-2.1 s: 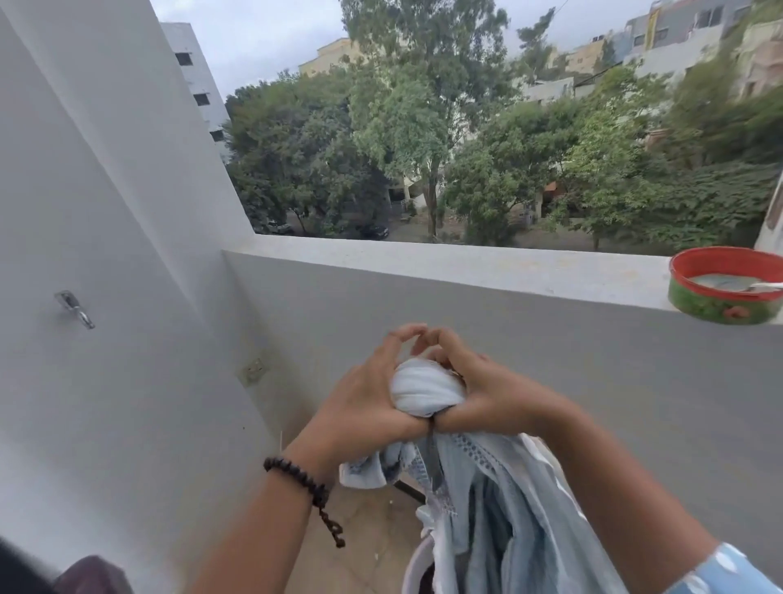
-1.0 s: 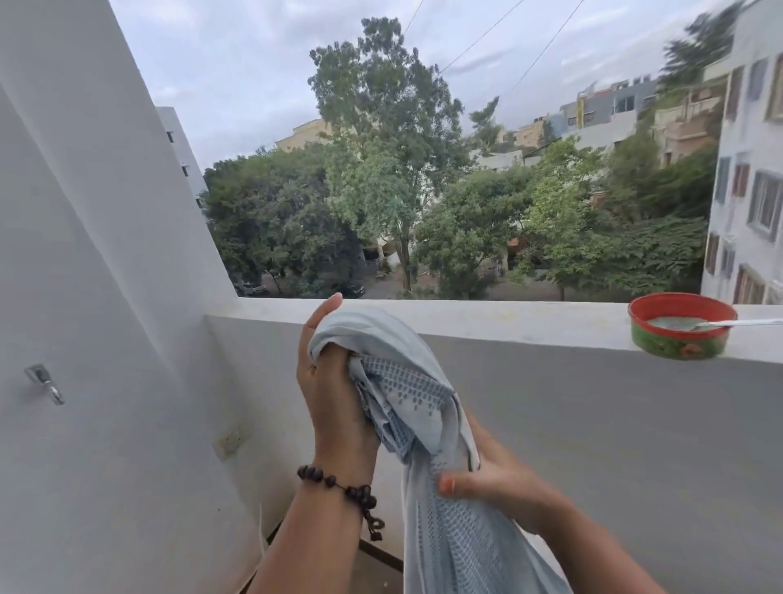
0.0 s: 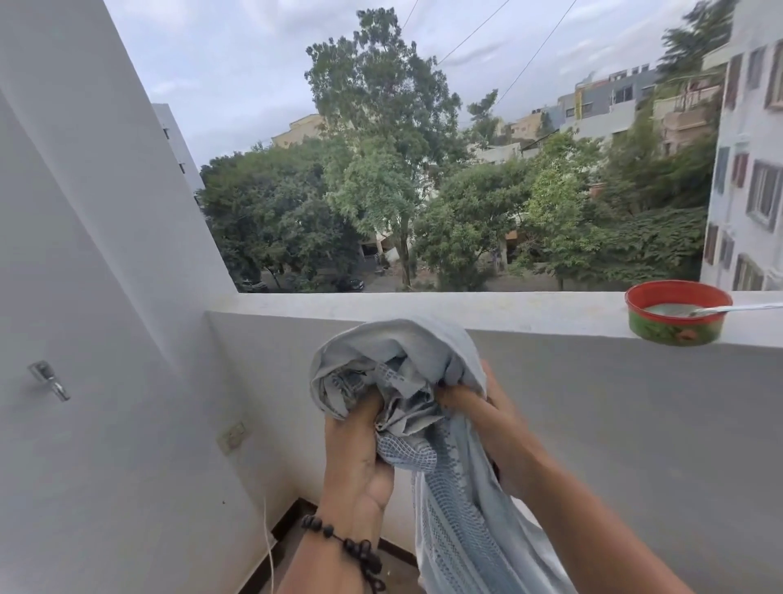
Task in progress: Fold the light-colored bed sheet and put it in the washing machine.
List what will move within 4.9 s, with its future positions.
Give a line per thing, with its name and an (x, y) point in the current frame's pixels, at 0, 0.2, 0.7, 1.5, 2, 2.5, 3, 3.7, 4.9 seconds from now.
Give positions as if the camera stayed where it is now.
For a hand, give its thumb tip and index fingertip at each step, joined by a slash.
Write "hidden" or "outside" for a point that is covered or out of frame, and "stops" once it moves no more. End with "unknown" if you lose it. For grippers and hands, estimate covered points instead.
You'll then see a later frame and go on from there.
light grey-blue patterned bed sheet: (428, 416) (406, 403) (459, 452) (421, 412) (408, 396) (393, 374) (397, 359) (441, 434) (342, 349)
left hand: (404, 383)/(391, 364) (391, 382)/(385, 372) (447, 453)/(344, 321) (372, 352)/(317, 307) (351, 346)/(334, 325) (293, 335)/(325, 335) (331, 327)/(312, 310) (440, 379)/(407, 276) (272, 264)/(244, 226)
right hand: (435, 398)/(437, 351) (393, 437)/(422, 365) (432, 416)/(412, 384) (457, 465)/(437, 357) (476, 364)/(463, 341) (453, 410)/(431, 351) (435, 379)/(429, 343) (419, 374)/(383, 305) (396, 429)/(371, 336)

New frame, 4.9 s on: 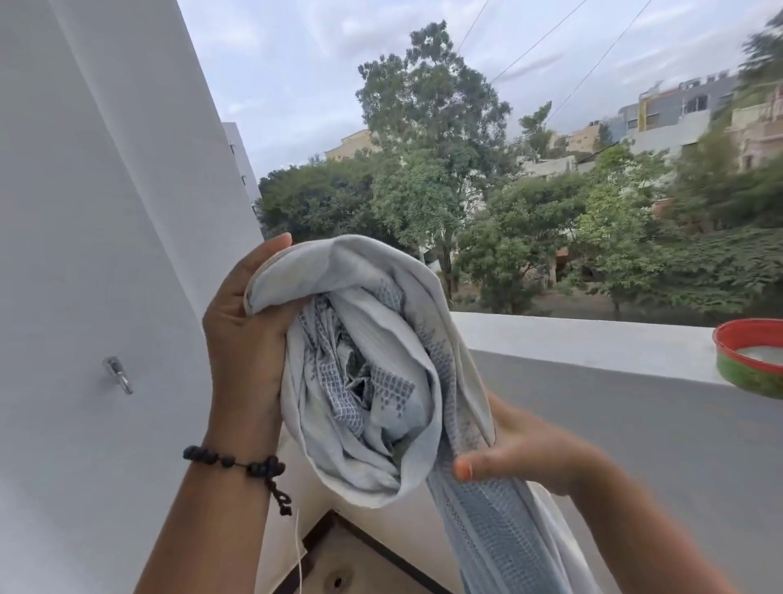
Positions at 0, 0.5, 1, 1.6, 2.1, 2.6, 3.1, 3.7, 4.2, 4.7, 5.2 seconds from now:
light grey-blue patterned bed sheet: (385, 380) (409, 379) (452, 471) (419, 388) (401, 379) (397, 359) (453, 425) (438, 453) (442, 428) (407, 376) (411, 365)
left hand: (318, 285)/(292, 244) (349, 332)/(307, 292) (466, 444)/(426, 289) (351, 317)/(319, 287) (319, 331)/(323, 306) (289, 304)/(293, 288) (414, 458)/(305, 332) (430, 403)/(356, 298) (367, 385)/(322, 295) (305, 300)/(271, 280) (320, 363)/(317, 341)
right hand: (442, 479)/(416, 364) (452, 410)/(454, 332) (431, 401)/(402, 346) (479, 427)/(470, 339) (516, 331)/(505, 289) (468, 447)/(458, 359) (479, 403)/(463, 336) (464, 457)/(436, 310) (518, 352)/(501, 321) (494, 461)/(474, 327) (506, 383)/(489, 350)

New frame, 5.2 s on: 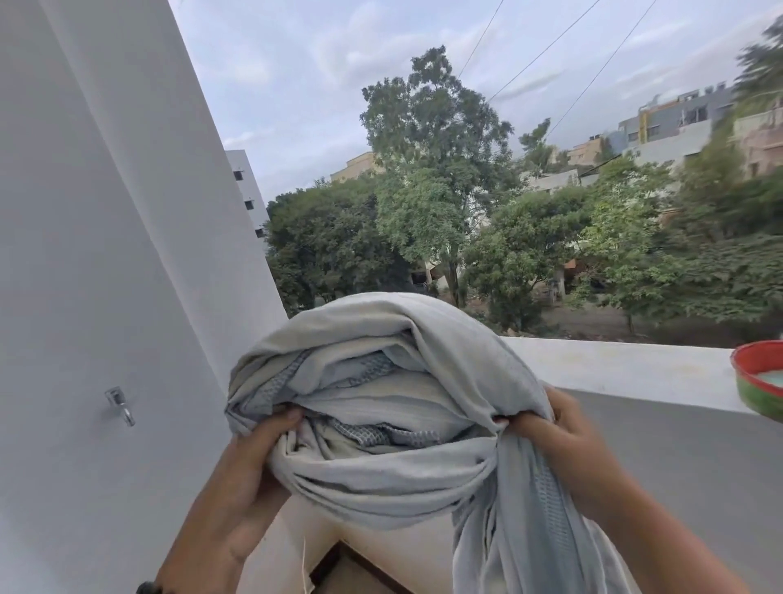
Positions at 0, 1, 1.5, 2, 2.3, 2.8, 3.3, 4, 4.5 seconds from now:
light grey-blue patterned bed sheet: (404, 410) (425, 490) (413, 449) (402, 437) (428, 442) (477, 525) (450, 493) (412, 407) (461, 408)
left hand: (310, 412)/(310, 384) (386, 442)/(360, 346) (326, 364)/(312, 333) (275, 373)/(308, 352) (337, 447)/(310, 356) (458, 467)/(426, 320) (407, 409)/(359, 313) (303, 331)/(279, 318) (371, 450)/(295, 318)
right hand: (502, 429)/(484, 393) (487, 484)/(458, 441) (463, 430)/(456, 366) (486, 524)/(450, 453) (513, 428)/(491, 391) (438, 434)/(406, 378) (514, 459)/(485, 401) (536, 528)/(496, 397) (528, 377)/(529, 300)

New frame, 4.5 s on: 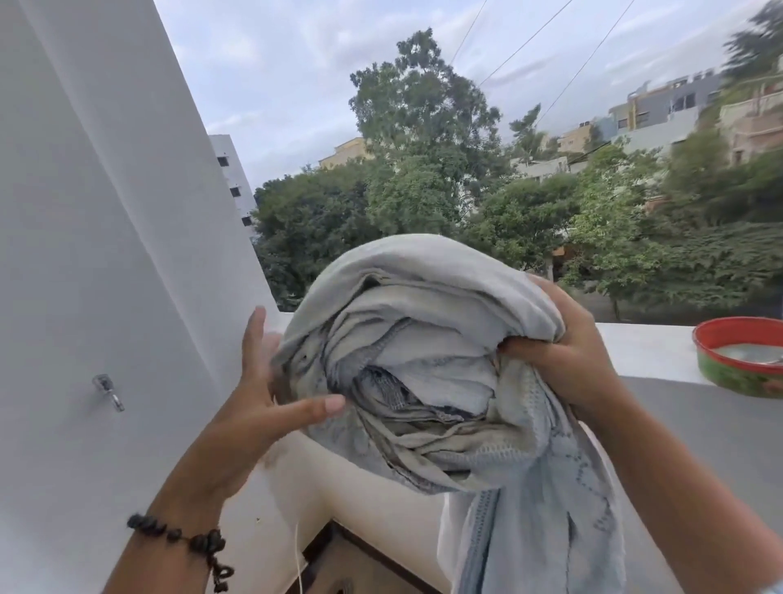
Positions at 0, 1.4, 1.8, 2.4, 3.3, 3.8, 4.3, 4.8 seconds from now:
light grey-blue patterned bed sheet: (434, 380) (395, 409) (394, 448) (310, 522) hidden outside outside outside
left hand: (347, 417)/(276, 297) (316, 362)/(294, 340) (334, 431)/(306, 405) (242, 531)/(221, 499) unknown
right hand: (499, 351)/(501, 278) (468, 399)/(454, 357) (452, 409)/(448, 375) (372, 466)/(377, 424) outside outside outside outside

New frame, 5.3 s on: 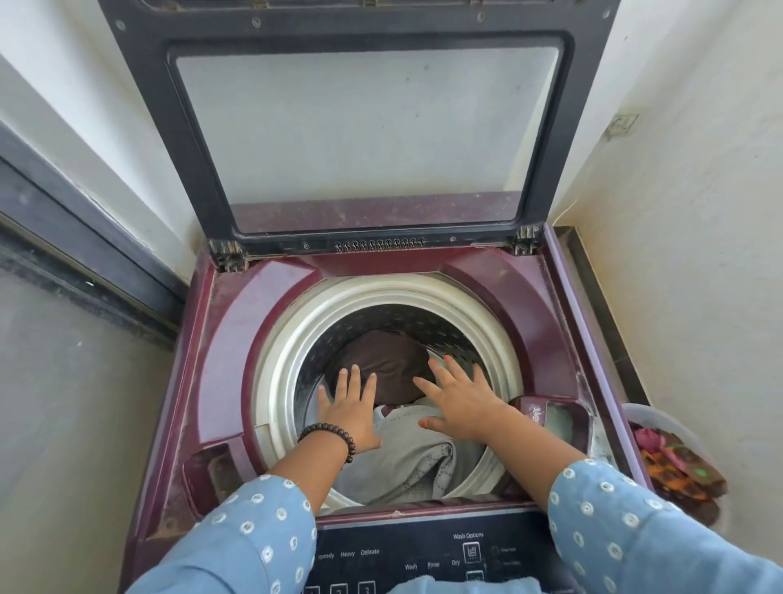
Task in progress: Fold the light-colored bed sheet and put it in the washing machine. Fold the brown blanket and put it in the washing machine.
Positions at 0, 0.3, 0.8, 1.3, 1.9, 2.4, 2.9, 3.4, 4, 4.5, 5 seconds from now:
brown blanket with pink floral pattern: (675, 472) (675, 472) (675, 472) (675, 472) (675, 472) (675, 472) (675, 472) (710, 474) outside outside outside
left hand: (382, 437)/(370, 370) (418, 392)/(396, 335) (516, 361)/(496, 295) (741, 430)/(755, 353) outside (746, 527)/(757, 493) (706, 526)/(710, 496) (730, 523)/(726, 474) outside outside unknown
right hand: (418, 419)/(414, 372) (415, 404)/(421, 343) (516, 359)/(550, 298) (728, 424)/outside (772, 520)/outside (725, 522)/(758, 520) (685, 536)/(683, 535) (758, 517)/(742, 491) outside outside outside

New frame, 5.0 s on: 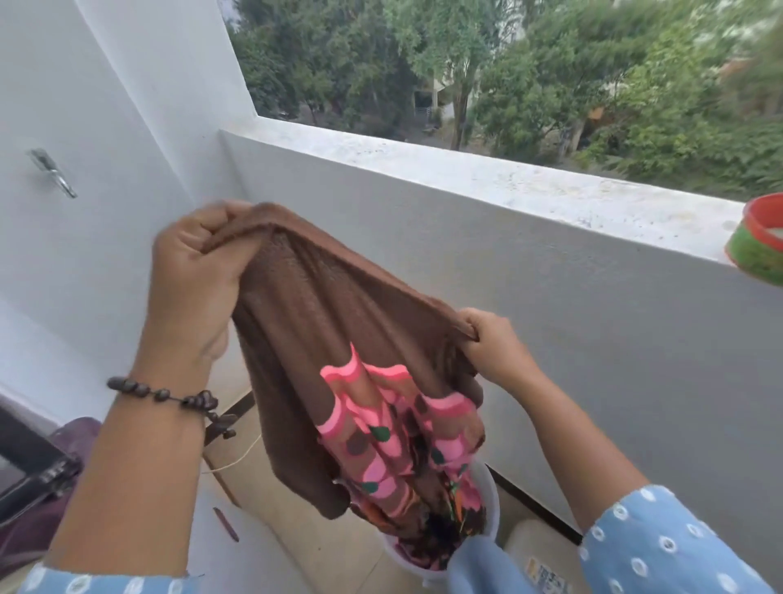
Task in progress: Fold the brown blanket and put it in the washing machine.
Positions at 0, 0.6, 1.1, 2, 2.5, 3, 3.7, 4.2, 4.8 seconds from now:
brown blanket with pink floral pattern: (373, 386) (412, 437) (386, 413) (393, 427) (464, 413) (419, 374) (430, 381) (442, 382) (445, 352)
left hand: (274, 228)/(287, 218) (353, 326)/(346, 281) (316, 256)/(330, 251) (226, 234)/(233, 250) (480, 321)/(486, 292) (386, 251)/(390, 247) (394, 267)/(411, 270) (429, 285)/(430, 273) (377, 275)/(389, 284)
right hand: (464, 338)/(458, 346) (417, 304)/(405, 302) (431, 353)/(426, 353) (573, 282)/(553, 285) (500, 284)/(491, 296) (531, 257)/(520, 266) (527, 202)/(505, 196) (447, 249)/(433, 233) (539, 180)/(530, 174)

